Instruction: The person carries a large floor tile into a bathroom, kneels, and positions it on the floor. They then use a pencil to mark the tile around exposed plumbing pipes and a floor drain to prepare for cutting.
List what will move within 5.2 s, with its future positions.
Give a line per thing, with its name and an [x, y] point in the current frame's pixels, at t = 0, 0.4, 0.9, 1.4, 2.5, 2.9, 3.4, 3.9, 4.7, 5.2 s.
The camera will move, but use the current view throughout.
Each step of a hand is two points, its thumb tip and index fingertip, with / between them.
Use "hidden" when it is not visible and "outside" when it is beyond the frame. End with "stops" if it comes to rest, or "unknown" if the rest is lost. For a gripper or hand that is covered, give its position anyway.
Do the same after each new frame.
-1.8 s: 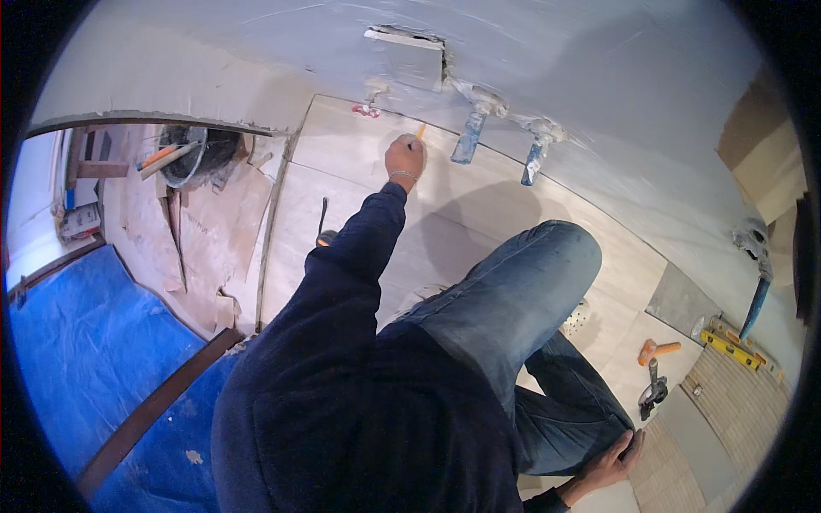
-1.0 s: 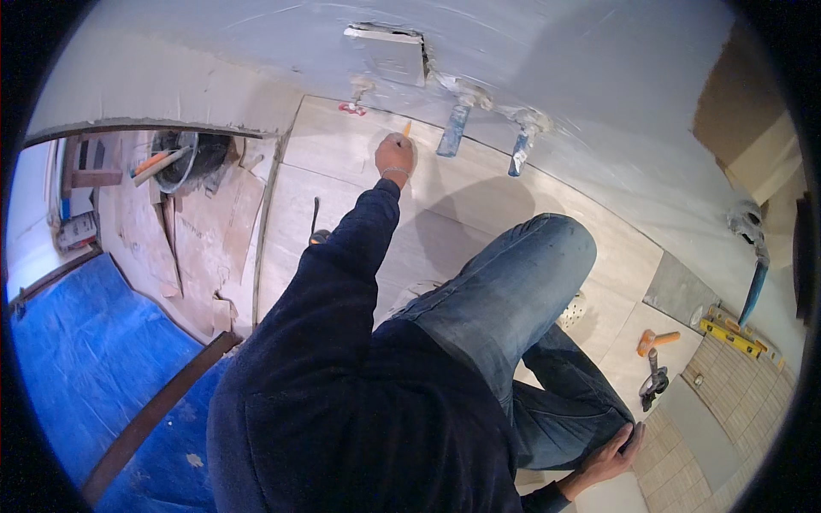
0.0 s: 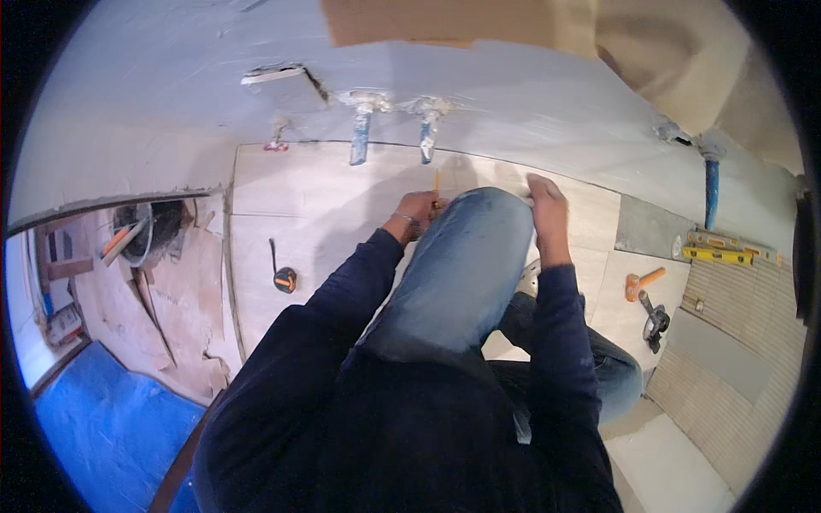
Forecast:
orange pencil: [437, 187] [414, 183] [392, 168] [374, 155] [411, 160] [432, 163] [457, 167] [478, 171] [493, 174] [505, 175]
left hand: [445, 199]/[446, 200] [411, 221]/[412, 207] [312, 236]/[292, 240] stops
right hand: [531, 184]/[527, 183] [410, 208]/[407, 208] [385, 169]/[388, 170] [374, 165]/[379, 163] [410, 165]/[414, 168] [430, 169]/[433, 172] [455, 172]/[456, 177] [477, 177]/[476, 182] [492, 180]/[492, 185] [501, 179]/[500, 184]

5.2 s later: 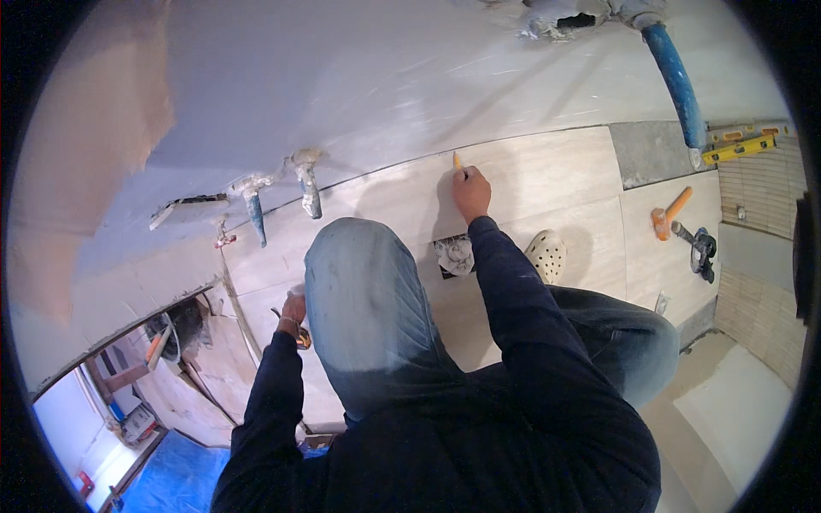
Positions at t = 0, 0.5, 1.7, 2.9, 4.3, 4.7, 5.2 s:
orange pencil: [459, 163] [437, 169] [502, 154] [533, 150] hidden [519, 152] [512, 182]
left hand: [301, 293]/[307, 292] [380, 336]/[316, 287] [413, 316]/[351, 263] [428, 310]/[369, 258] [429, 312]/[368, 261] [419, 319]/[367, 266] [424, 286]/[371, 239]
right hand: [456, 169]/[459, 174] [440, 178]/[443, 181] [504, 162]/[505, 168] [532, 156]/[532, 161] [552, 152]/[553, 158] [520, 159]/[520, 165] [514, 188]/[514, 192]

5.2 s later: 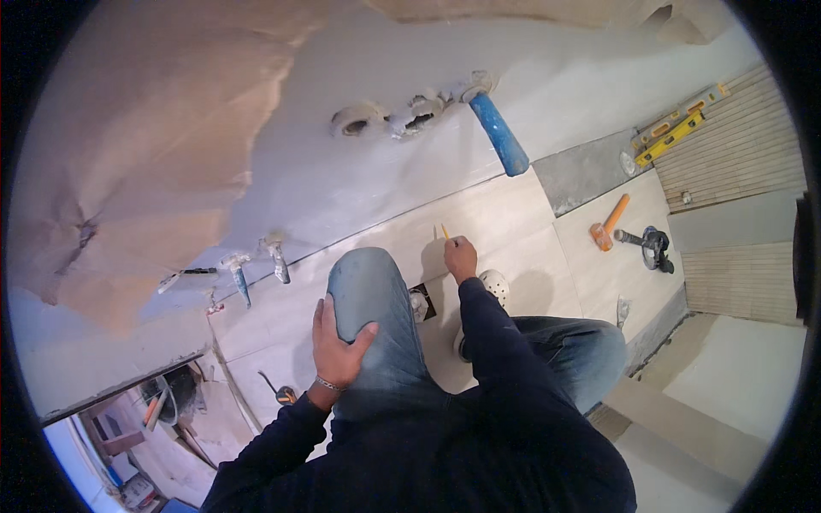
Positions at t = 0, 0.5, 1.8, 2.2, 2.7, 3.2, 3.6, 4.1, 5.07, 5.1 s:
orange pencil: [445, 233] [601, 211] [490, 190] [485, 189] [480, 192] [423, 218] [417, 220] [453, 208] [472, 225] [479, 212]
left hand: [372, 329]/[326, 298] [391, 316]/[373, 274] [315, 169]/[236, 93] [315, 170]/[245, 92] [315, 172]/[242, 98] [319, 170]/[245, 96] [321, 164]/[249, 90] [317, 157]/[240, 82] [354, 415]/[305, 398] [338, 419]/[290, 405]
right hand: [448, 239]/[449, 242] [601, 214]/[599, 218] [492, 199]/[492, 201] [491, 195]/[490, 198] [484, 197]/[483, 199] [428, 219]/[431, 220] [422, 224]/[425, 225] [456, 214]/[457, 215] [471, 228]/[475, 230] [479, 221]/[483, 224]

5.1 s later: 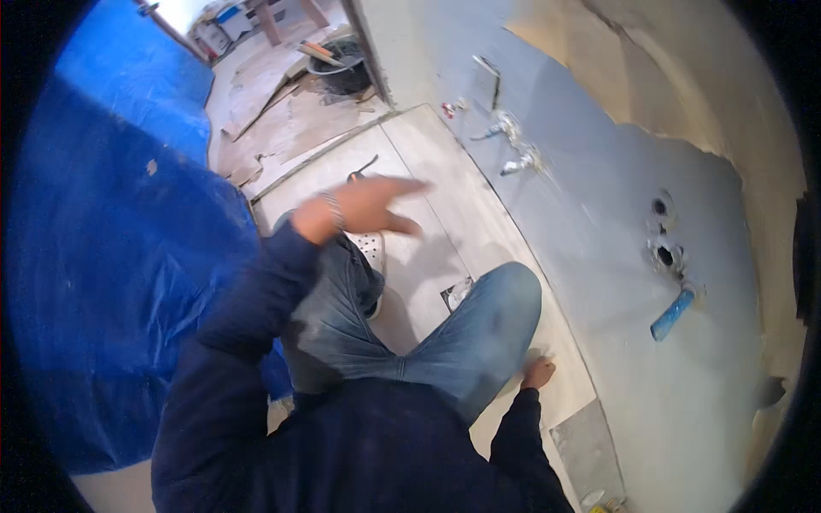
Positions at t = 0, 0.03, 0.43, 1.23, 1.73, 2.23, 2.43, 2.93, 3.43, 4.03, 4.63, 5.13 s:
orange pencil: [549, 358] [561, 364] [569, 389] [581, 434] [587, 442] [584, 458] [577, 455] [575, 454] [574, 460] [580, 466] [571, 462] [562, 458]
long beige floor tile: [491, 240] [491, 240] [491, 240] [491, 240] [491, 240] [514, 253] [503, 255] [506, 250] [506, 254] [474, 272] [463, 272] [462, 271]
left hand: [415, 232]/[428, 184] [409, 216]/[417, 168] [360, 178]/[360, 166] [395, 220]/[398, 198] [467, 249]/[469, 241] [471, 241]/[468, 237] [459, 248]/[457, 240] [456, 217]/[465, 229] [449, 222]/[457, 232] [421, 253]/[437, 262] [413, 250]/[423, 260] [408, 252]/[411, 267]
right hand: [547, 357]/[543, 361] [554, 364]/[549, 369] [573, 422]/[570, 427] [575, 420]/[568, 426] [571, 436]/[576, 437] [576, 452]/[580, 454] [567, 447]/[573, 450] [578, 443]/[560, 453] [574, 450]/[565, 458] [587, 459]/[569, 465] [575, 454]/[561, 459] [568, 449]/[553, 454]

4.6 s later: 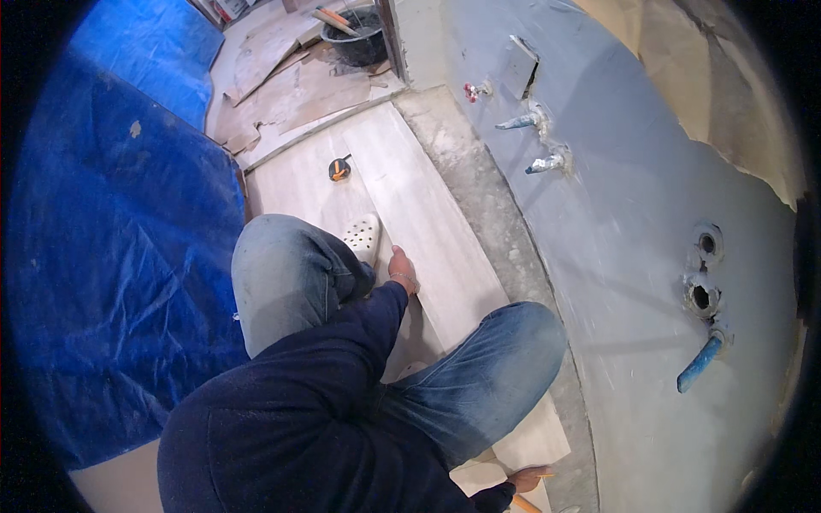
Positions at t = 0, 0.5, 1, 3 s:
orange pencil: [546, 475] [538, 470] [530, 473] [526, 473]
left hand: [398, 244]/[407, 255] [392, 246]/[394, 261] [397, 267]/[396, 261] [397, 79]/[396, 75]
right hand: [552, 467]/[536, 470] [545, 462]/[528, 465] [522, 470]/[533, 472] [502, 465]/[518, 460]

